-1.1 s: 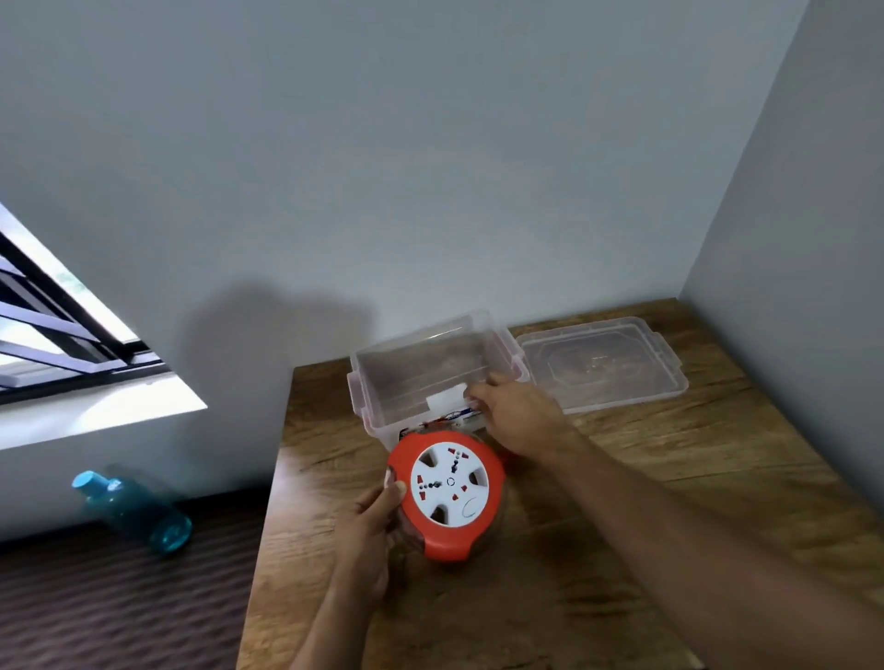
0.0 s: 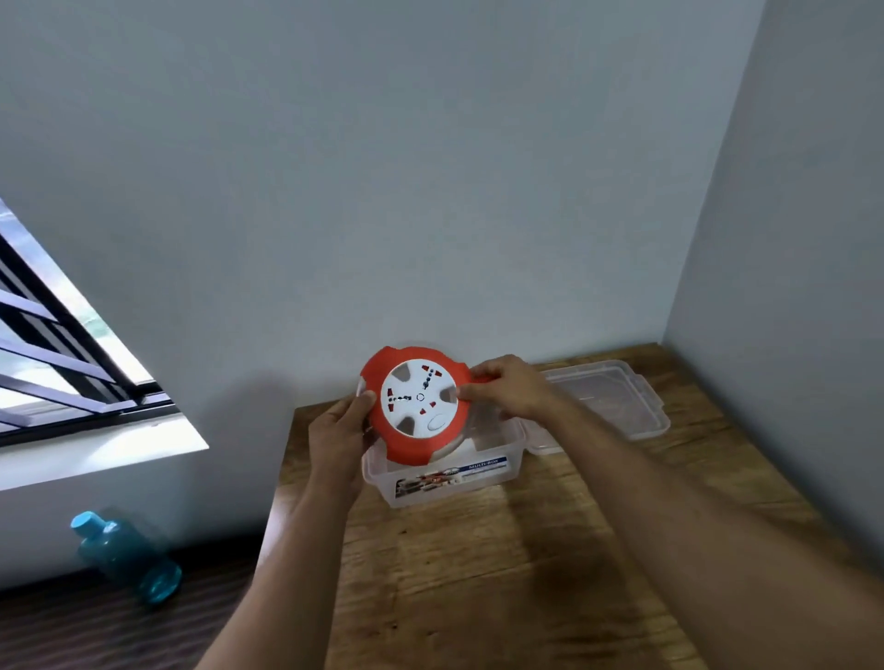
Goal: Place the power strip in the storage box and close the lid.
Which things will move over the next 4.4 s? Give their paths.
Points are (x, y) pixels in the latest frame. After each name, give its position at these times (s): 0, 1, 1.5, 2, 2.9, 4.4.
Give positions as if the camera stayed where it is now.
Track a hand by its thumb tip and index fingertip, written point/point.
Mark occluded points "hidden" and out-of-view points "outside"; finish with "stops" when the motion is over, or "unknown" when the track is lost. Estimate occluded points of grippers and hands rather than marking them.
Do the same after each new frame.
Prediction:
round red and white power strip reel: (418, 401) (441, 432) stops
clear plastic lid: (594, 405) (594, 405) (594, 405) (594, 405) (492, 299) (451, 424)
left hand: (371, 397)/(381, 398) (414, 404)/(411, 389) (419, 424)/(414, 393) (411, 422)/(410, 404) (359, 391)/(380, 425) (370, 444)/(380, 443)
right hand: (447, 391)/(461, 380) (465, 435)/(485, 420) (480, 394)/(483, 385) (519, 438)/(524, 432) (549, 326)/(561, 322) (527, 420)/(511, 420)

